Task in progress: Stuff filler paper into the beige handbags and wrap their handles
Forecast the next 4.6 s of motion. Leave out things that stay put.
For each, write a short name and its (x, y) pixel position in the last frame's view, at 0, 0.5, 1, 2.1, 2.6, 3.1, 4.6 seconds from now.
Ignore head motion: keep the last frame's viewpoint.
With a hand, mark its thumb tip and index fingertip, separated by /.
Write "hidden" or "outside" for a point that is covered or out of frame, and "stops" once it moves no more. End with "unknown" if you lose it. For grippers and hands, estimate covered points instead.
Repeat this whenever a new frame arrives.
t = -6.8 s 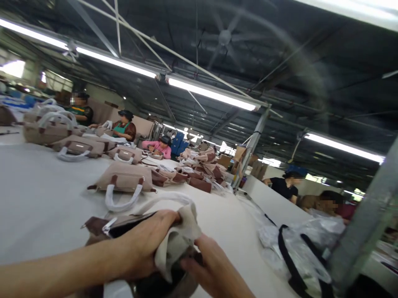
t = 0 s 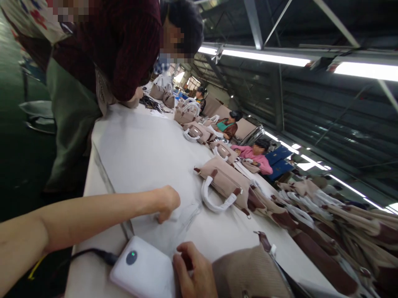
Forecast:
large filler paper sheet: (143, 166) (144, 160) (145, 155) (148, 161) (145, 159) (142, 158) (138, 164)
right hand: (177, 256)/(174, 258) (179, 264)/(173, 266) (177, 267)/(173, 265) (178, 268)/(173, 265) (177, 268)/(172, 264) (198, 234)/(190, 232) (192, 186)/(169, 186)

